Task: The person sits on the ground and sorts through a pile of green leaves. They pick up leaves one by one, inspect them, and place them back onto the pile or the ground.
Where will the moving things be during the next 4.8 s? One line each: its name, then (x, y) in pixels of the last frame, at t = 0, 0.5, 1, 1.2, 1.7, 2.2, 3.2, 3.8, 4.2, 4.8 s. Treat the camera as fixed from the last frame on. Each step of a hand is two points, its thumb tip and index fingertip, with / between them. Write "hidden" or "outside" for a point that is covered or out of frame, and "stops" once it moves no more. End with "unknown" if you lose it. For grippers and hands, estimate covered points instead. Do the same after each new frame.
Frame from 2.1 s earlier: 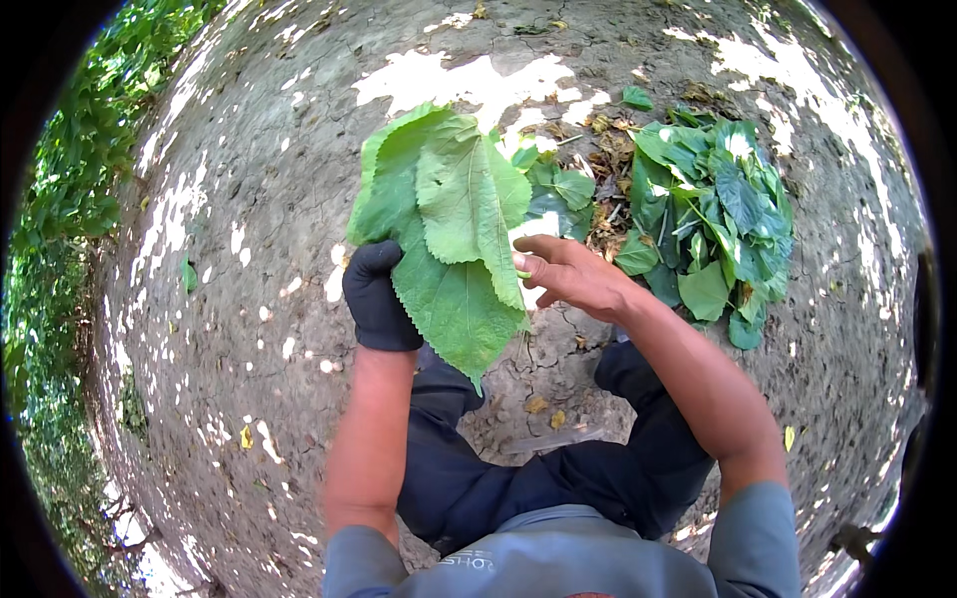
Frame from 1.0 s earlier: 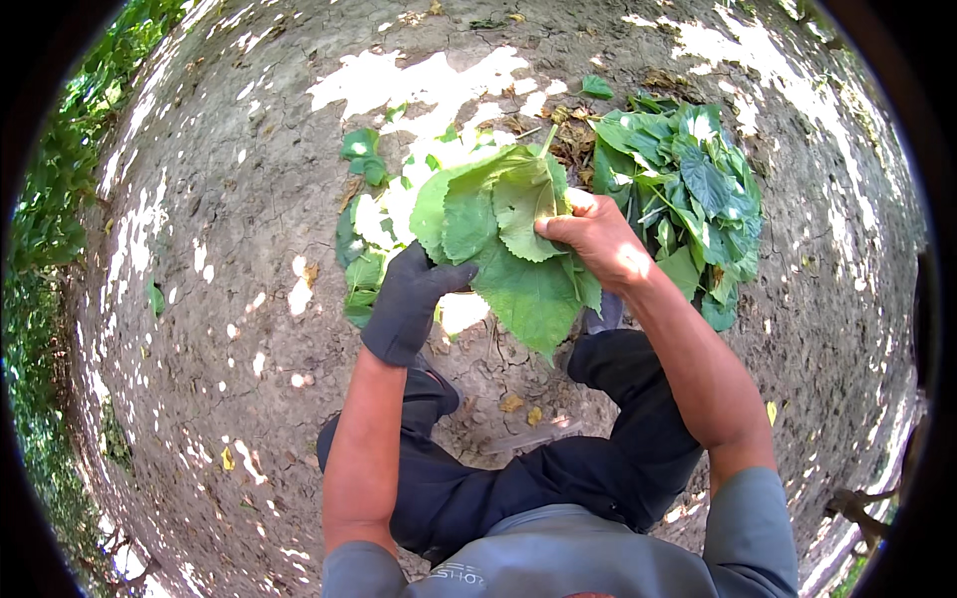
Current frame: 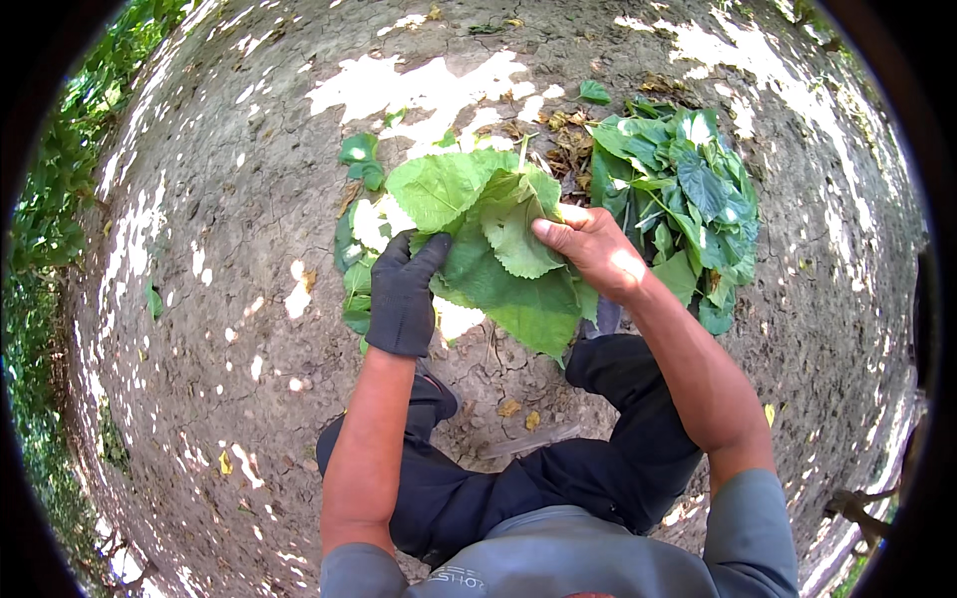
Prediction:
stack of broad green leaves: (496, 239) (504, 251) (492, 246) (499, 239) (521, 235) (534, 230) (511, 250) (549, 222) hidden hidden
left hand: (445, 237)/(446, 220) (449, 243)/(454, 224) (425, 233)/(434, 215) (425, 234)/(438, 222) (477, 258)/(484, 242) (482, 266)/(491, 254) (468, 257)/(483, 233) (438, 248)/(449, 236) (433, 244)/(443, 229) (313, 239)/(343, 217)
right hand: (534, 230)/(520, 226) (536, 238)/(516, 230) (542, 222)/(527, 223) (548, 215)/(533, 211) (558, 201)/(543, 196) (588, 185)/(571, 180) (550, 261)/(536, 255) (577, 211)/(576, 214) (677, 190)/(670, 193) (616, 212)/(618, 204)

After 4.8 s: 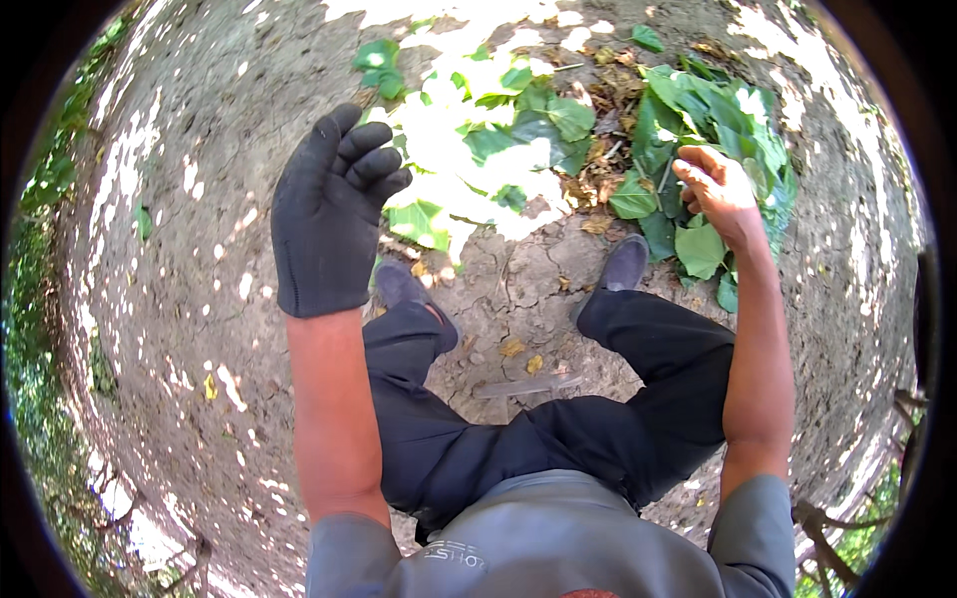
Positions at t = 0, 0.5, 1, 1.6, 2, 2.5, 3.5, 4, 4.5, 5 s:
small bunch of green leaves: hidden (361, 204) (361, 204) (361, 204) (375, 191) (409, 162) (500, 170) (516, 188) (587, 191) (652, 207)
left hand: (311, 140)/(355, 115) (202, 183)/(239, 149) (232, 171)/(258, 153) (363, 235)/(344, 220) (379, 227)/(376, 222) (421, 201)/(416, 200) (505, 237)/(505, 225) (516, 260)/(523, 253) (547, 251)/(564, 234) (588, 260)/(600, 243)
right hand: (676, 164)/(676, 156) (633, 178)/(638, 160) (615, 194)/(615, 167) (622, 203)/(622, 176) (616, 200)/(614, 173) (561, 259)/(543, 229) (533, 223)/(529, 219) (527, 225)/(521, 235) (551, 209)/(541, 223) (606, 223)/(593, 217)

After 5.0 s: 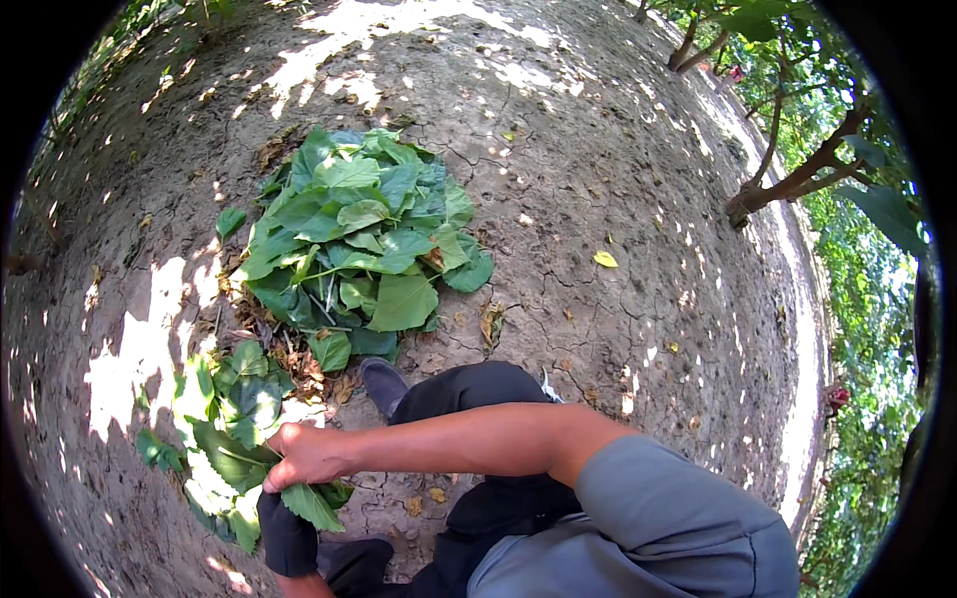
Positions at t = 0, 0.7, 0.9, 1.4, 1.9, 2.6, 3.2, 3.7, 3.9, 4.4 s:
small bunch of green leaves: (262, 466) (270, 428) (271, 423) (264, 417) (260, 423) (255, 405) (253, 419) (255, 417) stops
left hand: (309, 490)/(302, 473) (314, 471)/(315, 457) (324, 469)/(322, 451) (320, 476)/(324, 457) (337, 496)/(319, 475) (326, 492)/(308, 465) (266, 488)/(301, 474) (308, 488)/(315, 464) (310, 488)/(316, 464) (318, 495)/(319, 470)
right hand: (272, 488)/(277, 475) (276, 441)/(277, 439) (278, 439)/(278, 436) (271, 438)/(270, 433) (263, 441)/(258, 433) (260, 424)/(253, 418) (258, 436)/(252, 415) (262, 433)/(261, 402) (260, 432)/(254, 412) (261, 432)/(258, 420)

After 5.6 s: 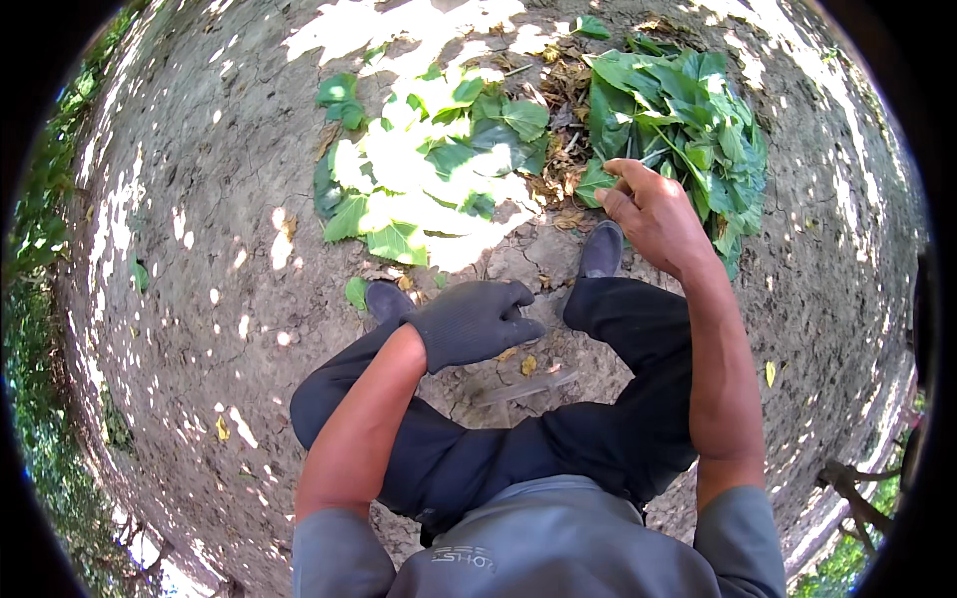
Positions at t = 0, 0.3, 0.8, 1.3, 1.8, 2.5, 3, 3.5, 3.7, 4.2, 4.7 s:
bunch of long light green leaves: (381, 232) (381, 232) (381, 232) (381, 232) (386, 228) (419, 180) (506, 210) (462, 204) (484, 198) (572, 229) (496, 165)
left hand: (535, 331)/(521, 304) (512, 332)/(499, 303) (346, 248)/(339, 255) (378, 229)/(344, 225) (380, 226)/(366, 223) (428, 232)/(425, 230) (450, 247)/(450, 233) (439, 231)/(441, 225) (459, 226)/(460, 218) (533, 229)/(533, 217) (481, 222)/(481, 212)
right hand: (606, 197)/(614, 171) (590, 210)/(597, 181) (589, 233)/(586, 200) (577, 227)/(577, 194) (582, 228)/(578, 193) (582, 228)/(581, 193) (603, 175)/(610, 173) (747, 145)/(729, 145) (719, 144)/(705, 147) (617, 197)/(604, 154) (671, 159)/(655, 137)

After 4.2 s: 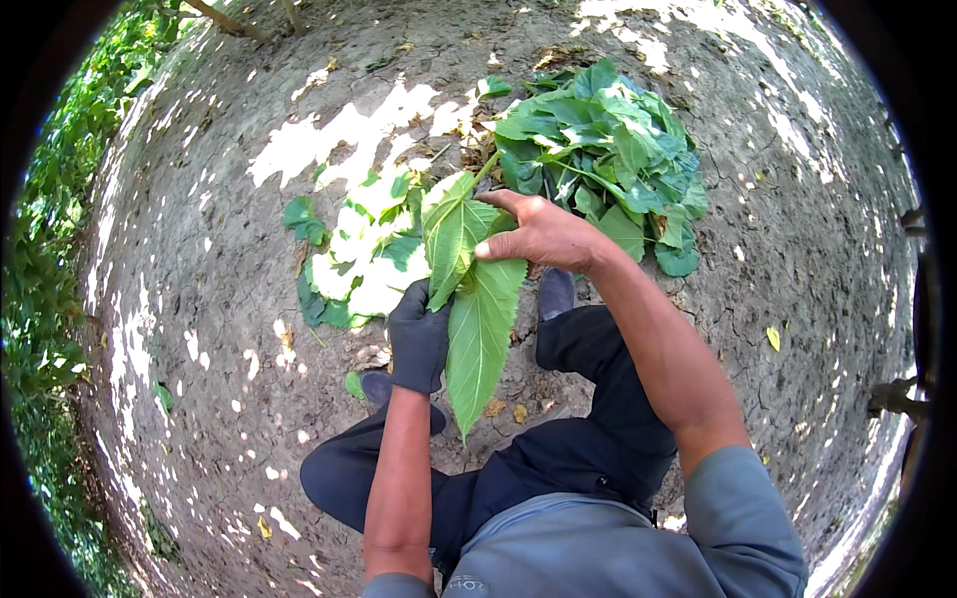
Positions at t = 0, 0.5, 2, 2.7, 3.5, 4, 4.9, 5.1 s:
bunch of long light green leaves: (471, 284) (403, 254) hidden hidden hidden hidden hidden hidden
large dark green leaf: hidden hidden hidden hidden hidden (390, 294) (391, 311) (426, 290)
left hand: (450, 293)/(449, 283) (408, 300)/(408, 292) (403, 332)/(391, 311) (286, 325)/(282, 315) (295, 358)/(284, 341) (302, 365)/(286, 344) (306, 349)/(290, 326) (310, 351)/(295, 328)
right hand: (487, 247)/(485, 213) (549, 190)/(533, 177) (617, 140)/(626, 133) (527, 196)/(532, 163) (435, 272)/(442, 258) (386, 273)/(390, 268) (402, 276)/(403, 275) (430, 247)/(429, 248)

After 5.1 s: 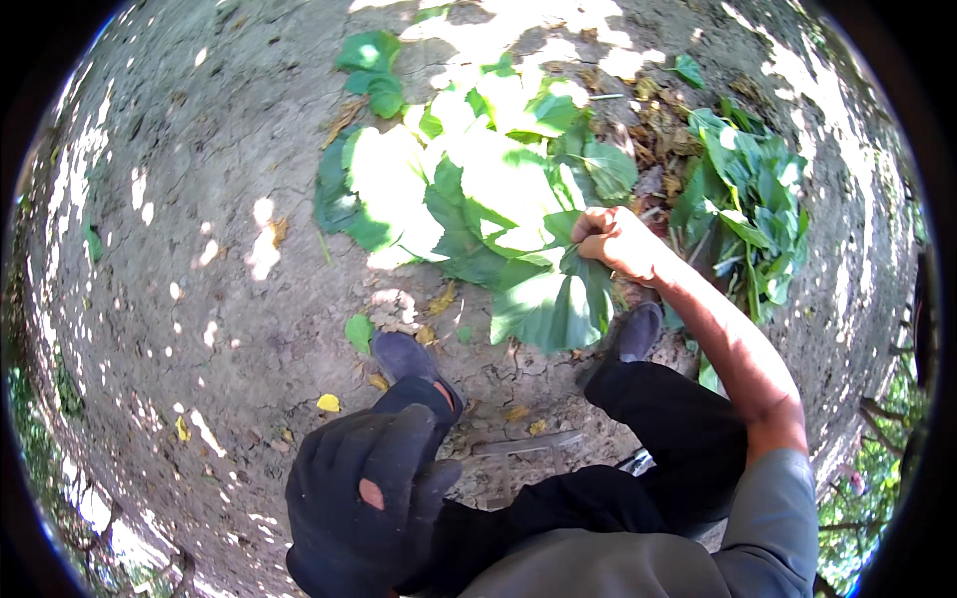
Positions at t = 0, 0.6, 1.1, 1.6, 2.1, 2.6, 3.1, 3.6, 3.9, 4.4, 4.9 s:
large dark green leaf: (550, 299) (783, 226) hidden hidden hidden hidden hidden hidden hidden hidden hidden
bright green leaf with stem: (546, 109) (546, 109) (546, 109) (546, 109) (543, 105) (545, 106) (537, 229) (530, 254) (526, 262) (559, 221) (803, 201)
left hand: (440, 466)/(414, 419) (455, 473)/(442, 431) (467, 469)/(456, 422) (475, 473)/(456, 420) (442, 461)/(414, 409) (441, 455)/(417, 393) (467, 461)/(443, 405) (477, 481)/(458, 425) (479, 486)/(463, 432) (488, 493)/(475, 440) (491, 506)/(472, 457)
right hand: (589, 250)/(582, 245) (789, 274)/(790, 269) (808, 288)/(803, 285) (674, 218)/(667, 217) (498, 144)/(497, 139) (520, 165)/(511, 159) (528, 297)/(520, 289) (485, 321)/(478, 312) (483, 332)/(479, 328) (519, 301)/(517, 295) (788, 198)/(791, 192)

